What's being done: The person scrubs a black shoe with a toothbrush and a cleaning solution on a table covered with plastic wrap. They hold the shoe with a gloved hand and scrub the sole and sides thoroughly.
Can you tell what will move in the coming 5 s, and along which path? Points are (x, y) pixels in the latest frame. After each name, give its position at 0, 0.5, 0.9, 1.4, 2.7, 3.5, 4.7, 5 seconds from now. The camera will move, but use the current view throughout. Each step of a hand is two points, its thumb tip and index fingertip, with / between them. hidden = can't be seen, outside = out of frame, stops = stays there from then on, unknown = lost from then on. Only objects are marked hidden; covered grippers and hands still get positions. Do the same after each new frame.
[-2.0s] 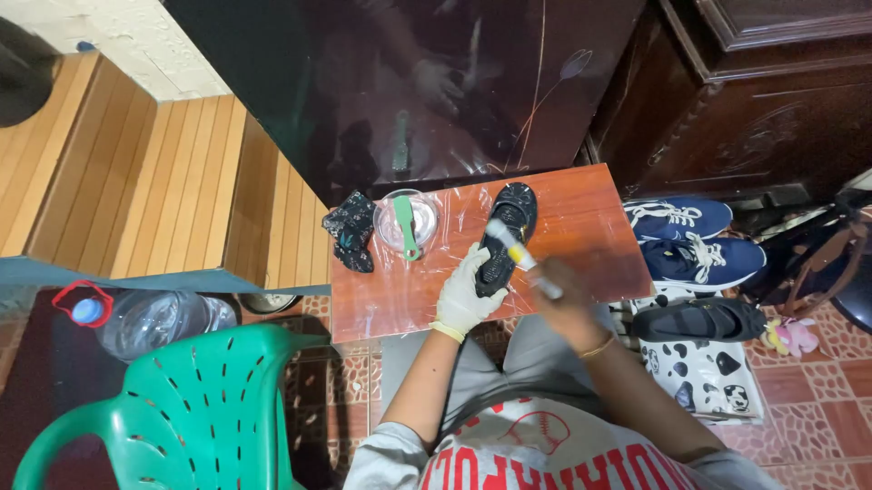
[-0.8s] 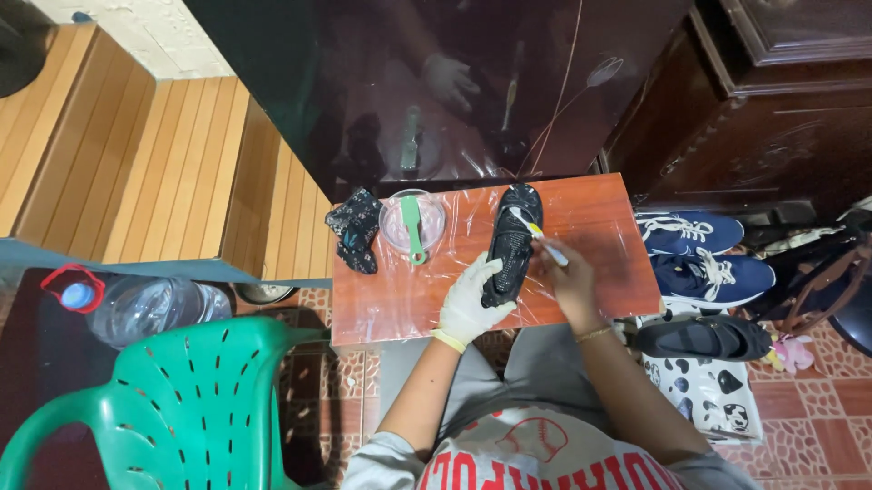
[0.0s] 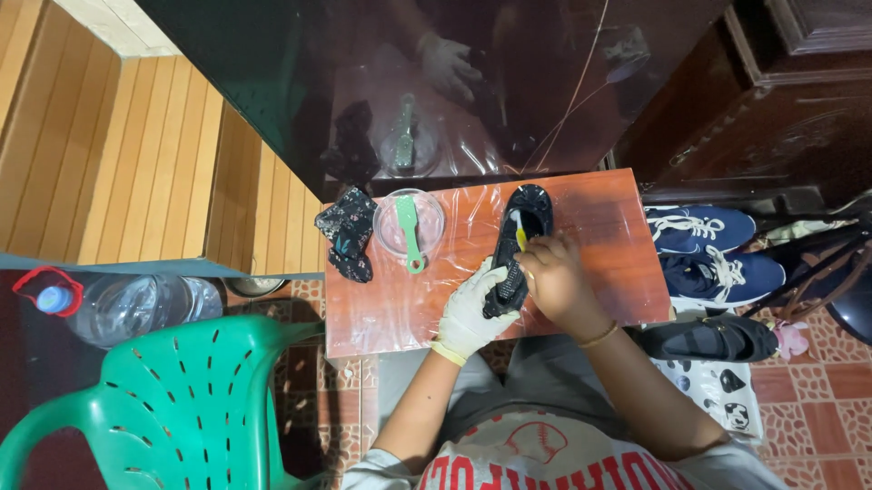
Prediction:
yellow and white toothbrush: (522, 240) (529, 227) (528, 225) (531, 226) (534, 220) (545, 238) (546, 230) (538, 231)
right hand: (523, 268)/(518, 260) (525, 251)/(520, 248) (522, 253)/(517, 246) (533, 252)/(526, 243) (540, 257)/(525, 250) (542, 267)/(540, 259) (537, 263)/(535, 251) (538, 257)/(535, 250)

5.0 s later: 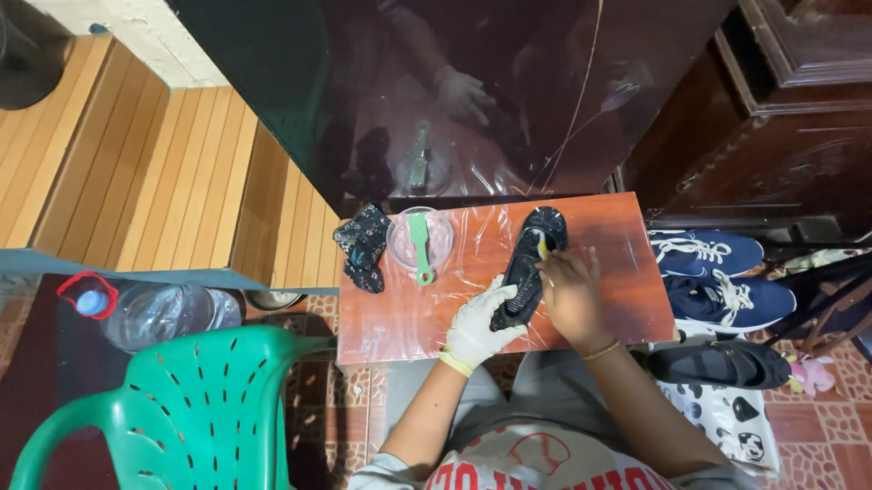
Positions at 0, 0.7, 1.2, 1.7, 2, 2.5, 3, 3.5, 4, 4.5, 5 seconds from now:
black shoe with buckle: (529, 267) (531, 269) (531, 267) (531, 268) (531, 267) (536, 265) (534, 267) (530, 268) (524, 263) (523, 271) (518, 289)
yellow and white toothbrush: (542, 249) (548, 249) (541, 275) (557, 242) (565, 234) (521, 273) (535, 266) (560, 252) (565, 247) (566, 253) (576, 271)
left hand: (527, 328)/(516, 293) (525, 329)/(517, 292) (525, 330)/(516, 294) (526, 330)/(517, 291) (528, 329)/(518, 291) (527, 327)/(517, 295) (517, 320)/(513, 289) (495, 305)/(516, 290) (491, 304)/(507, 279) (512, 323)/(497, 274) (504, 315)/(479, 286)
right hand: (542, 274)/(539, 267) (546, 276)/(541, 269) (549, 301)/(538, 293) (558, 279)/(550, 268) (570, 270)/(561, 256) (532, 302)/(522, 293) (551, 307)/(539, 292) (572, 289)/(555, 276) (574, 300)/(571, 290) (571, 284)/(563, 271) (595, 298)/(581, 283)

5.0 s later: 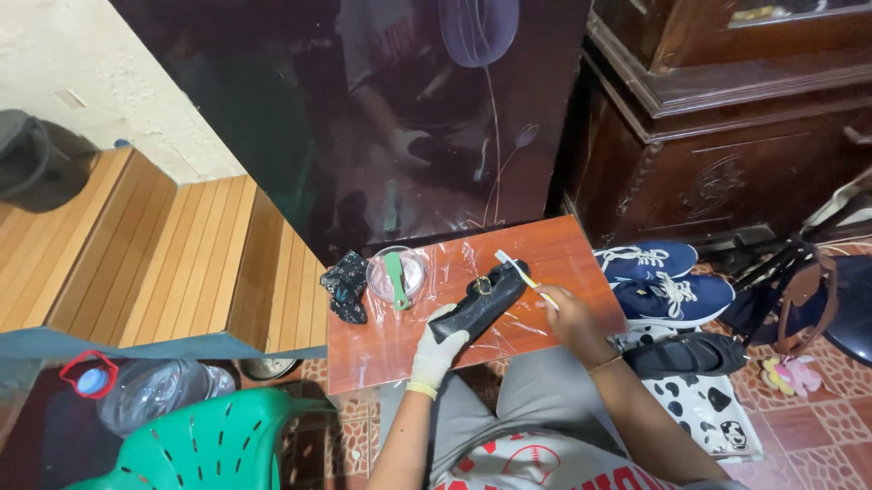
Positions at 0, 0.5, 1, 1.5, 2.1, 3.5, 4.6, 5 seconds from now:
yellow and white toothbrush: (529, 282) (538, 288) (494, 337) (486, 346) (509, 312) (525, 291) (495, 319) (470, 339)
left hand: (471, 325)/(449, 307) (451, 326)/(443, 320) (441, 321)/(438, 322) (436, 318)/(431, 323) (437, 317)/(433, 326) (433, 324)/(428, 325) (420, 315)/(432, 324) (419, 315)/(442, 326)
right hand: (549, 303)/(535, 291) (556, 307)/(547, 290) (523, 357)/(509, 342) (510, 364)/(495, 352) (527, 331)/(521, 321) (540, 315)/(531, 298) (512, 343)/(511, 339) (488, 357)/(482, 348)

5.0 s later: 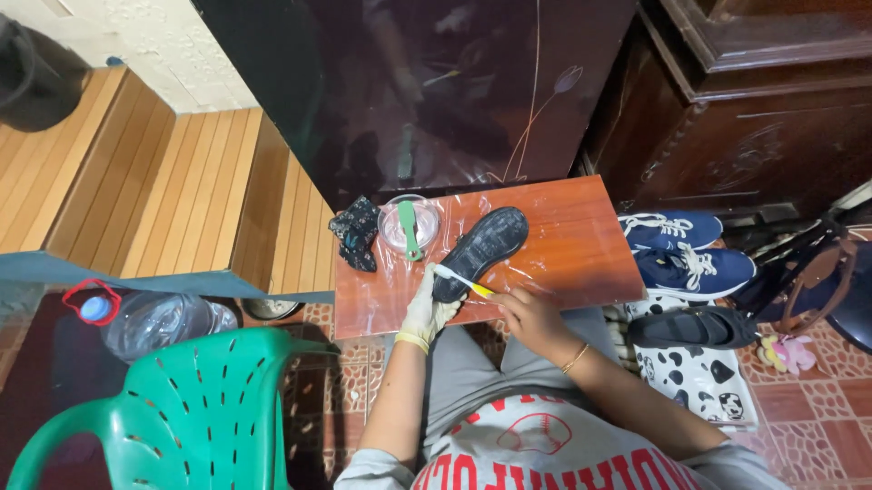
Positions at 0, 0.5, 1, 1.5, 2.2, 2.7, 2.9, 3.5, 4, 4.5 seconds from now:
black shoe with buckle: (480, 252) (490, 246) (492, 234) (494, 238) (484, 232) stops
yellow and white toothbrush: (480, 289) (496, 272) (504, 287) (551, 242) (511, 263) (522, 232) (516, 238) (545, 246) (556, 250) (540, 255)
left hand: (428, 260)/(450, 274) (445, 257)/(457, 276) (493, 276)/(459, 242) (491, 277)/(464, 242) (482, 268)/(456, 240) (483, 269)/(458, 241) (485, 270)/(459, 241) (486, 271)/(464, 245) (486, 269)/(464, 243) (482, 281)/(443, 239)
right hand: (496, 307)/(491, 299) (509, 291)/(495, 271) (517, 301)/(505, 284) (561, 254)/(564, 249) (521, 274)/(517, 269) (540, 247)/(535, 232) (540, 248)/(530, 237) (552, 258)/(554, 256) (559, 258)/(562, 253) (542, 266)/(546, 260)

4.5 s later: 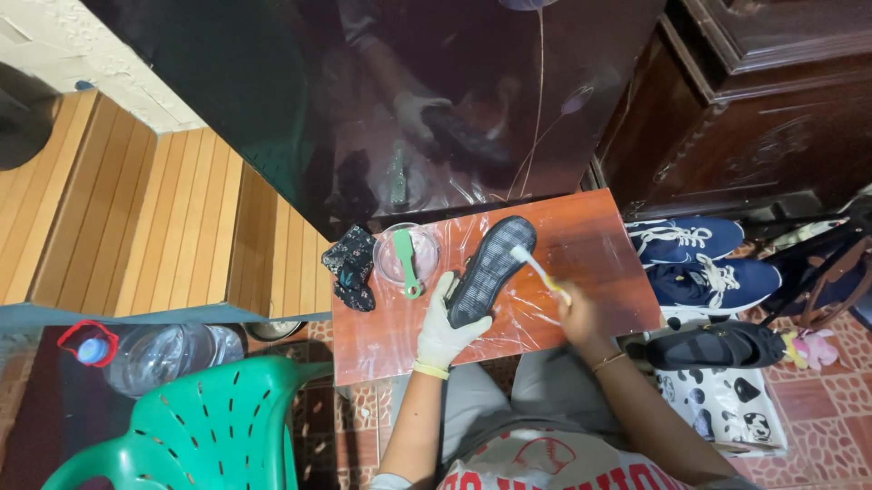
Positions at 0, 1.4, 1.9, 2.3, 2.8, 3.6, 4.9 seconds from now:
black shoe with buckle: (490, 269) (499, 280) (508, 282) (497, 278) (503, 275) (497, 266) (494, 277)
yellow and white toothbrush: (550, 282) (567, 262) (572, 266) (566, 290) (539, 301) (503, 333) (559, 253)
left hand: (490, 327)/(446, 277) (498, 323)/(460, 278) (497, 332)/(492, 292) (490, 332)/(475, 285) (458, 286)/(481, 297) (448, 278)/(476, 289) (445, 309)/(493, 311)
right hand: (553, 294)/(557, 287) (579, 278)/(571, 263) (576, 277)/(577, 273) (568, 302)/(570, 291) (559, 321)/(555, 312) (526, 348)/(521, 342) (565, 267)/(560, 251)

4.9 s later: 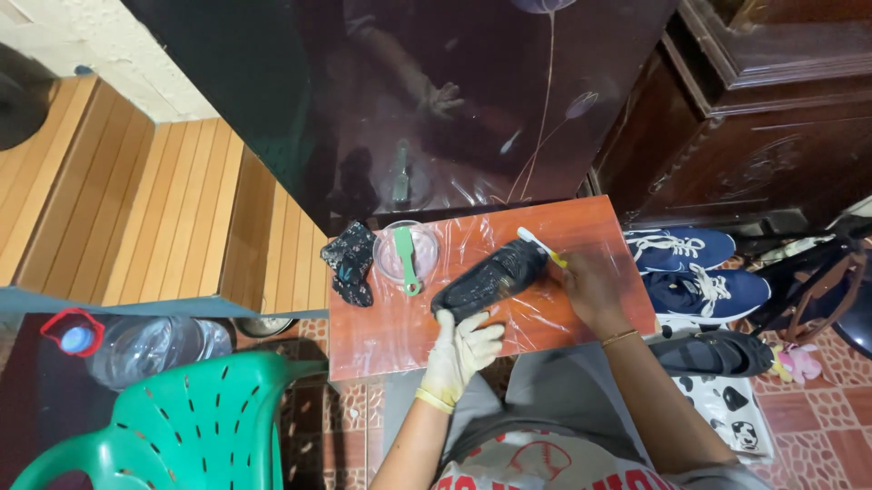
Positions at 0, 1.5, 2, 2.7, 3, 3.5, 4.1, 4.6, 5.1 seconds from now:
yellow and white toothbrush: (556, 257) (543, 245) (564, 236) (565, 266) (557, 274) (557, 279) (559, 285) (561, 299) (558, 301)
left hand: (442, 309)/(489, 313) (526, 278)/(503, 241) (525, 286)/(507, 249) (522, 274)/(493, 239) stops
right hand: (562, 271)/(557, 256) (552, 255)/(545, 257) (569, 250)/(560, 243) (567, 275)/(570, 276) (554, 280)/(554, 268) (554, 287)/(551, 272) (554, 298)/(553, 281) (561, 310)/(562, 295) (554, 310)/(553, 293)

